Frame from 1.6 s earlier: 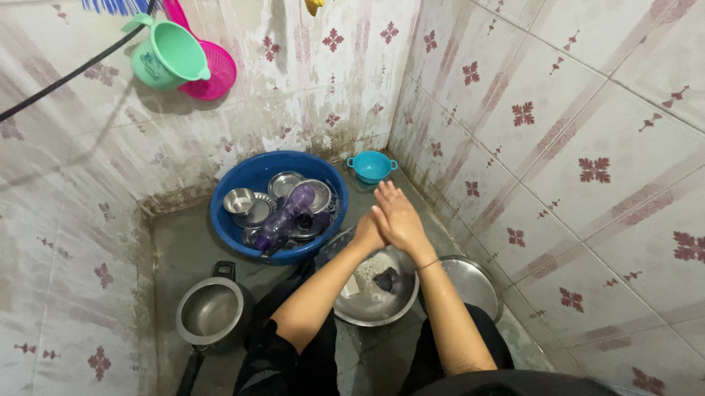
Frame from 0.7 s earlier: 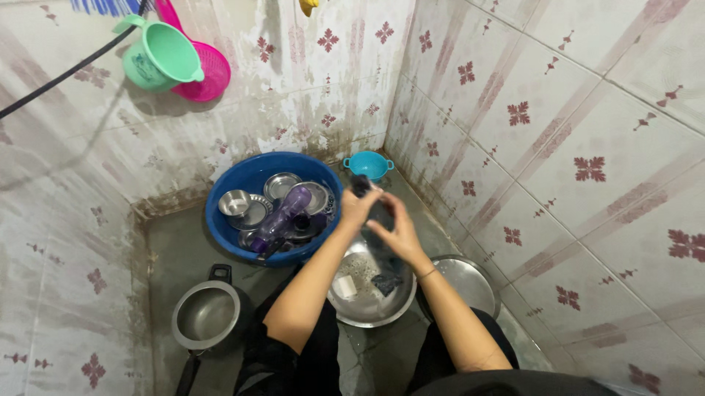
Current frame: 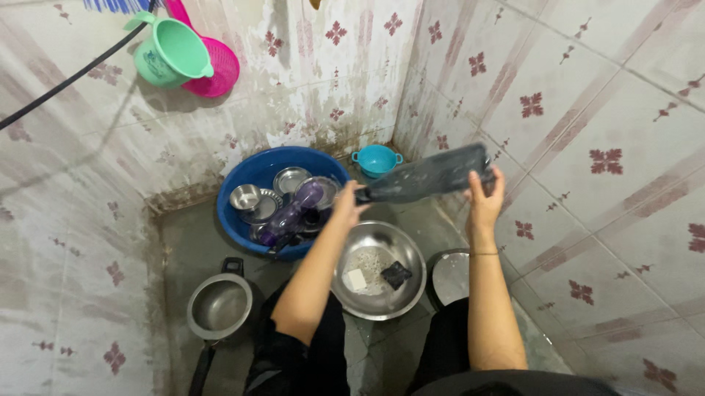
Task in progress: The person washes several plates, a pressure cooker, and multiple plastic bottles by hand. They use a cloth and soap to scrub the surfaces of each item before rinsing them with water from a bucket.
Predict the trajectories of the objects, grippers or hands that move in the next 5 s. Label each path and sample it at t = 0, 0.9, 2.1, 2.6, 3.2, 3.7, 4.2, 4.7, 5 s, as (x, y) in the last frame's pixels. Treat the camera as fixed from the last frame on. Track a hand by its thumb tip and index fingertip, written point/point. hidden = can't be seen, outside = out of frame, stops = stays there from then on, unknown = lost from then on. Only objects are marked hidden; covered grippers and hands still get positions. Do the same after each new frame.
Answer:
dark grey translucent plastic bottle: (430, 176) (446, 170) (387, 221) (383, 222) (378, 222) (405, 236) (417, 221) (427, 208) (433, 197)
left hand: (353, 180)/(361, 184) (360, 197)/(389, 191) (409, 214)/(409, 193) (403, 205)/(398, 194) (377, 184)/(369, 180) (364, 191)/(358, 198) (370, 239)/(363, 220) (374, 229)/(371, 215) (383, 228)/(376, 208)
right hand: (473, 174)/(489, 163) (417, 193)/(468, 169) (424, 191)/(410, 180) (381, 239)/(394, 189) (364, 238)/(382, 191) (377, 246)/(372, 210) (389, 243)/(387, 202) (401, 202)/(401, 196) (408, 193)/(409, 185)

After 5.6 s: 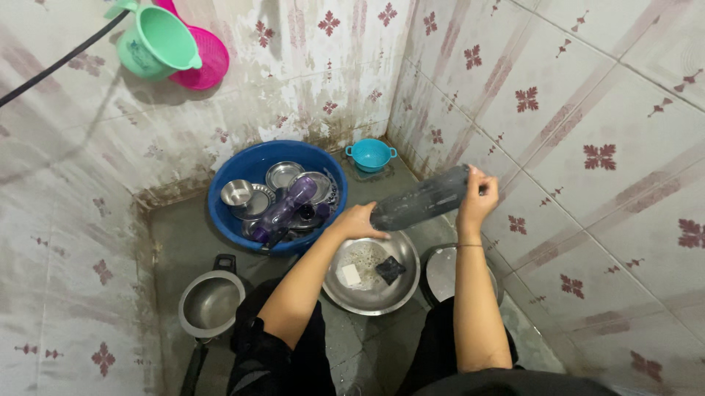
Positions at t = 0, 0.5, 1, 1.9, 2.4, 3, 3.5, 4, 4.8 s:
dark grey translucent plastic bottle: (419, 202) (398, 200) (389, 194) (387, 197) (388, 197) (388, 199) (388, 201) (380, 193) (369, 169)
left hand: (389, 239)/(377, 201) (400, 234)/(387, 179) (394, 217)/(375, 173) (379, 216)/(381, 177) (378, 216)/(380, 177) (383, 215)/(381, 178) (382, 216)/(382, 179) (376, 222)/(397, 185) (375, 183)/(348, 163)
right hand: (476, 173)/(475, 186) (416, 184)/(433, 173) (379, 215)/(395, 189) (403, 202)/(401, 178) (402, 202)/(403, 176) (404, 200)/(401, 181) (395, 202)/(398, 183) (416, 190)/(402, 180) (379, 206)/(393, 185)

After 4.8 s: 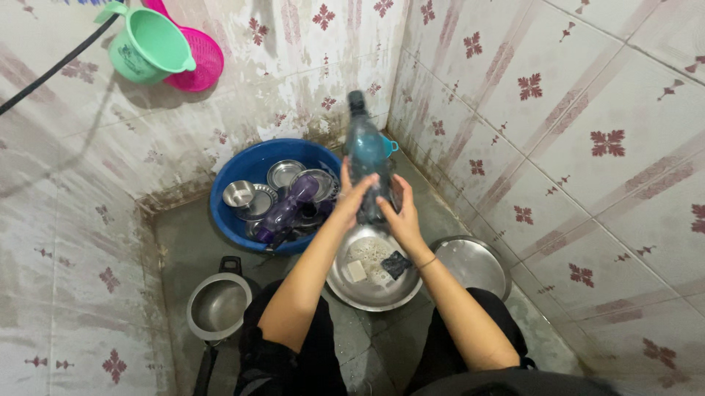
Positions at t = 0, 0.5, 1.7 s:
dark grey translucent plastic bottle: (368, 163) (425, 214) (365, 174)
left hand: (374, 177)/(347, 157) (420, 241)/(411, 189) (358, 172)/(365, 168)
right hand: (380, 200)/(393, 179) (472, 168)/(447, 169) (358, 246)/(348, 221)

